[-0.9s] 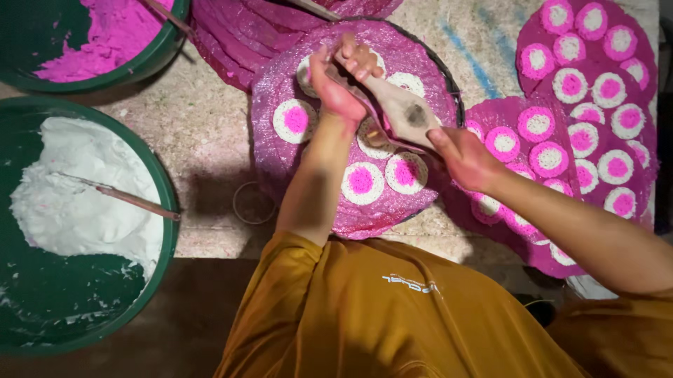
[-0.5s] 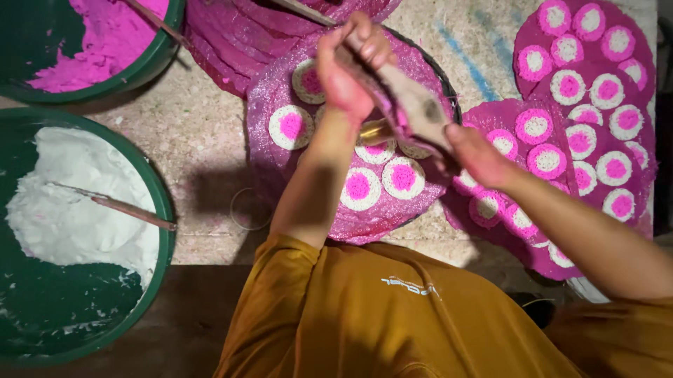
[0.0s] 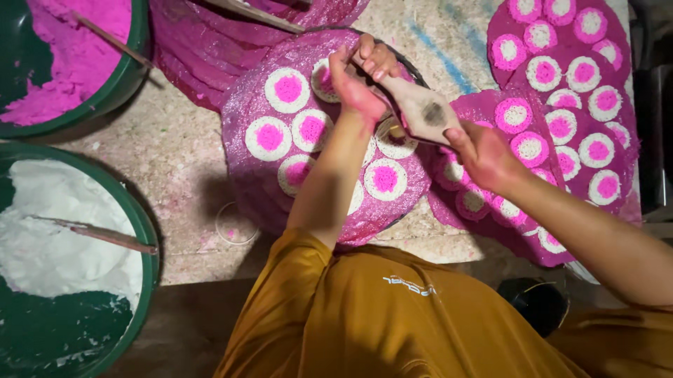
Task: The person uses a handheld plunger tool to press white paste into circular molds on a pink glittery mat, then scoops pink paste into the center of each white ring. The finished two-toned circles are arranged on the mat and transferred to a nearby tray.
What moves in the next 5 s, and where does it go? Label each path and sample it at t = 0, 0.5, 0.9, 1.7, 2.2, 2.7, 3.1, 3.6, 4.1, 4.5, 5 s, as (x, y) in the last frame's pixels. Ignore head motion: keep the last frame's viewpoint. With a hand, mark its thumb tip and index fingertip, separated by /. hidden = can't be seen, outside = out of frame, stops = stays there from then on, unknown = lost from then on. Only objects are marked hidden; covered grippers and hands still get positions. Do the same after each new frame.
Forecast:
wooden hand press with brass nozzle: (420, 110) (413, 98) (388, 82) outside (387, 21) (395, 18) stops
pink glittery mat with ten white-ringed paste circles: (328, 142) (328, 142) (328, 142) (328, 142) (332, 141) (337, 133) (338, 130) (349, 133) (338, 126) (345, 123) (462, 100)
left hand: (347, 48)/(362, 62) (333, 22)/(355, 35) (307, 11)/(325, 27) (146, 145)/(158, 116) (250, 180)/(240, 168) (270, 171)/(257, 154) (269, 164)/(268, 149) (237, 139)/(239, 129) (266, 151)/(256, 148) (265, 141)/(246, 126) (396, 62)/(398, 50)
right hand: (449, 128)/(448, 133) (450, 118)/(445, 149) (416, 103)/(420, 108) (405, 13)/(422, 17) (413, 49)/(425, 34) (404, 82)/(410, 73) (397, 79)/(404, 70) (416, 90)/(419, 84) (421, 86)/(425, 84) (423, 82)/(424, 81) (546, 73)/(539, 81)

